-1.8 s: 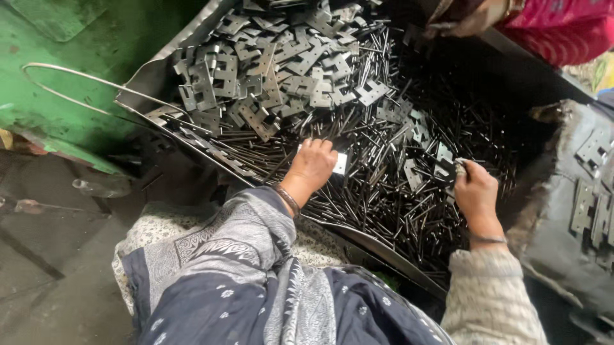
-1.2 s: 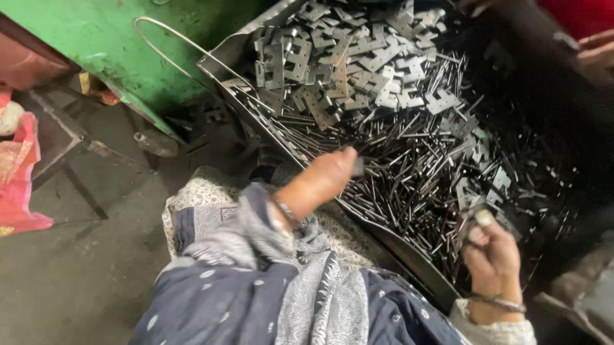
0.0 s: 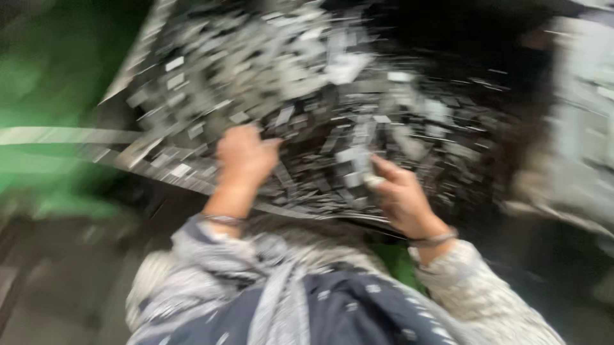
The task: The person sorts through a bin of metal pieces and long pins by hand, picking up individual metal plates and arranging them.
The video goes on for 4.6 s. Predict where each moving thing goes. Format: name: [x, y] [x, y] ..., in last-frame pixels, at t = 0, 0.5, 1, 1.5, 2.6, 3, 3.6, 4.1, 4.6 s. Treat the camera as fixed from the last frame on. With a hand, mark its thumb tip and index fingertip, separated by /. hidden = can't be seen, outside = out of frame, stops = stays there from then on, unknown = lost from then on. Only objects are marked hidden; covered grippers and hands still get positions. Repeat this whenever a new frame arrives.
steel hinge plate: [355, 163] [374, 187] [365, 188] [360, 185] [363, 188] [368, 183] [368, 185] [371, 182] [368, 174]
notched steel hinge plate: [359, 172] [375, 192] [367, 193] [361, 190] [364, 193] [369, 189] [370, 190] [373, 186] [370, 183]
steel hinge plate: hidden [257, 134] [266, 163] [268, 164] [274, 164] [278, 167] [284, 167] [279, 170] [274, 174]
left hand: [277, 143]/[256, 142] [261, 122]/[252, 126] [269, 158]/[267, 156] [266, 167]/[266, 164] [271, 175]/[269, 169] [277, 184]/[274, 169] [277, 173]/[277, 169] [279, 175]/[274, 170] [271, 179]/[271, 177]
right hand: [371, 182]/[364, 156] [392, 216]/[389, 186] [376, 219]/[373, 194] [371, 211]/[367, 188] [376, 206]/[371, 183] [377, 201]/[377, 181] [375, 201]/[377, 182] [375, 191]/[379, 173] [376, 191]/[380, 169]

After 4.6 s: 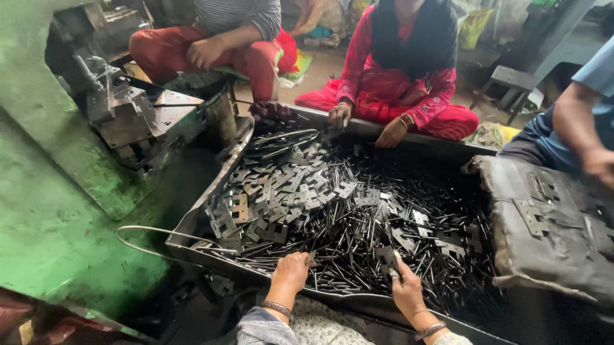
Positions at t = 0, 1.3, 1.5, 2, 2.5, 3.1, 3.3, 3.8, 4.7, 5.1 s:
steel hinge plate: [386, 259] [383, 259] [383, 260] [398, 254] [394, 263] [378, 256] [383, 274] [378, 276] [402, 268] [584, 222]
notched steel hinge plate: [390, 266] [387, 267] [387, 267] [410, 279] [407, 288] [384, 265] [386, 281] [380, 282] [406, 281] [586, 228]
steel hinge plate: [311, 259] [311, 257] [311, 256] [313, 261] [312, 262] [310, 261] [311, 258] [261, 246] [300, 268] [299, 270]
left hand: [309, 262]/[308, 262] [308, 258]/[307, 260] [309, 259]/[307, 260] [311, 265]/[308, 265] [312, 265]/[308, 264] [306, 266]/[309, 264] [307, 262]/[309, 259] [276, 244]/[275, 238] [304, 268]/[307, 257] [302, 273]/[306, 261]
right hand: [396, 274]/[395, 254] [394, 275]/[390, 257] [394, 275]/[391, 255] [420, 275]/[476, 216] [416, 286]/[469, 229] [394, 280]/[382, 252] [397, 295]/[382, 265] [394, 294]/[383, 268] [418, 280]/[416, 259] [574, 235]/[578, 214]

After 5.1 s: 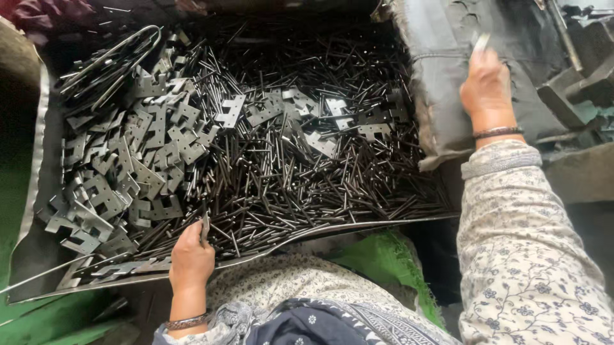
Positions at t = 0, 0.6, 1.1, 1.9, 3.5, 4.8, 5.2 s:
steel hinge plate: [480, 50] [476, 77] hidden hidden hidden hidden hidden
notched steel hinge plate: [482, 56] [483, 79] hidden hidden hidden hidden hidden
steel hinge plate: [204, 228] [211, 236] [160, 250] [265, 203] [479, 85] hidden hidden
notched steel hinge plate: [374, 131] [368, 130] [369, 129] [261, 212] [485, 86] hidden hidden
steel hinge plate: hidden hidden hidden hidden [150, 212] [314, 122] [467, 70]
notched steel hinge plate: hidden hidden hidden hidden hidden [324, 137] [475, 75]
left hand: [203, 238]/[202, 222] [206, 240]/[204, 225] [158, 235]/[155, 227] [217, 211]/[244, 199] [173, 212]/[175, 205] [204, 198]/[182, 200] [198, 221]/[157, 198]
right hand: [471, 74]/[476, 46] [370, 137]/[362, 124] [373, 135]/[365, 128] [263, 235]/[225, 219] [374, 116]/[369, 114] [323, 148]/[311, 137] [460, 90]/[468, 66]

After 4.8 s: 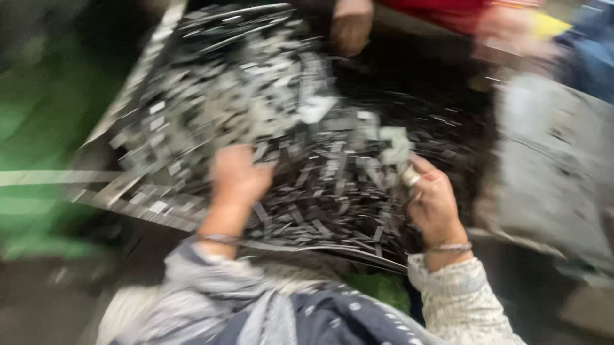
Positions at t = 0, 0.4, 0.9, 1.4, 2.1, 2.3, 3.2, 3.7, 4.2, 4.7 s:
steel hinge plate: [394, 146] [546, 162] [539, 179] hidden hidden hidden hidden hidden hidden hidden
notched steel hinge plate: [397, 163] [552, 169] [547, 182] hidden hidden hidden hidden hidden hidden hidden
steel hinge plate: hidden [234, 137] [233, 150] [265, 168] [289, 188] [337, 166] [549, 181] [549, 181] [549, 181] hidden
notched steel hinge plate: hidden hidden [392, 142] [404, 139] [297, 195] [346, 183] [557, 185] [557, 185] [557, 185] hidden
steel hinge plate: hidden hidden hidden hidden hidden hidden [270, 155] [255, 165] [272, 199] [263, 183]
notched steel hinge plate: hidden hidden hidden hidden hidden hidden hidden [378, 154] [395, 153] [346, 160]
left hand: [270, 167]/[250, 161] [249, 186]/[224, 149] [216, 153]/[208, 144] [263, 172]/[260, 167] [277, 167]/[298, 168] [331, 170]/[331, 162] [252, 155]/[246, 151] [253, 181]/[252, 170] [260, 201]/[271, 191] [269, 168]/[276, 158]
right hand: [406, 171]/[397, 157] [540, 176]/[558, 158] [388, 155]/[398, 148] [402, 146]/[406, 139] [309, 207]/[297, 188] [351, 183]/[346, 161] [459, 167]/[457, 151] [373, 161]/[383, 149] [389, 161]/[388, 151] [344, 162]/[341, 142]

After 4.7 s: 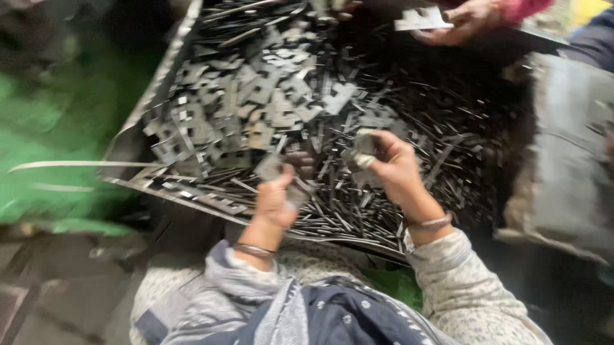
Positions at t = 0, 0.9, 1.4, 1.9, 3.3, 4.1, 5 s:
steel hinge plate: [281, 178] [564, 161] [556, 172] [556, 172] hidden hidden hidden
notched steel hinge plate: [364, 158] [573, 165] [566, 175] [566, 175] hidden hidden hidden
steel hinge plate: hidden hidden [254, 125] [317, 179] [602, 151] [536, 158] [536, 158]
notched steel hinge plate: hidden hidden [394, 141] [369, 185] outside [543, 161] [543, 161]
steel hinge plate: hidden hidden hidden hidden hidden [287, 163] [296, 176]
notched steel hinge plate: hidden hidden hidden hidden hidden [469, 145] [355, 194]
left hand: [288, 164]/[295, 154] [277, 181]/[270, 141] [237, 140]/[230, 137] [316, 183]/[316, 175] [287, 171]/[283, 164] [297, 174]/[284, 170] [292, 184]/[294, 172]
right hand: [363, 159]/[360, 139] [543, 177]/[554, 155] [401, 163]/[397, 156] [452, 178]/[434, 173] [563, 165]/[573, 147] [464, 149]/[473, 143] [363, 200]/[359, 185]

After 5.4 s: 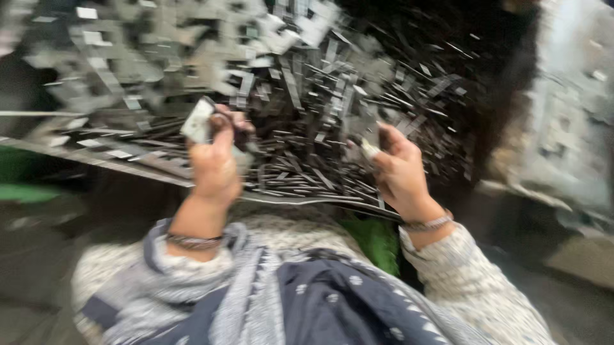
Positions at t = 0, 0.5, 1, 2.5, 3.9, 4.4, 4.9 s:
steel hinge plate: [211, 127] [282, 141] [455, 110] [537, 111] stops
notched steel hinge plate: [365, 132] [293, 155] [456, 134] [548, 114] stops
steel hinge plate: hidden hidden hidden [240, 145] [185, 153] stops
steel hinge plate: hidden hidden hidden hidden [160, 105] [260, 99] [228, 91]
notched steel hinge plate: hidden hidden hidden hidden [325, 131] [362, 127] [345, 147]
left hand: [227, 115]/[224, 112] [269, 130]/[283, 120] [212, 106]/[207, 64] [219, 146]/[210, 133] [170, 107]/[153, 79] [252, 99]/[251, 99] [222, 97]/[222, 95]
right hand: [368, 151]/[366, 125] [297, 170]/[290, 140] [471, 145]/[463, 123] [444, 143]/[467, 129] [337, 139]/[328, 120] [370, 137]/[368, 120] [355, 155]/[346, 138]

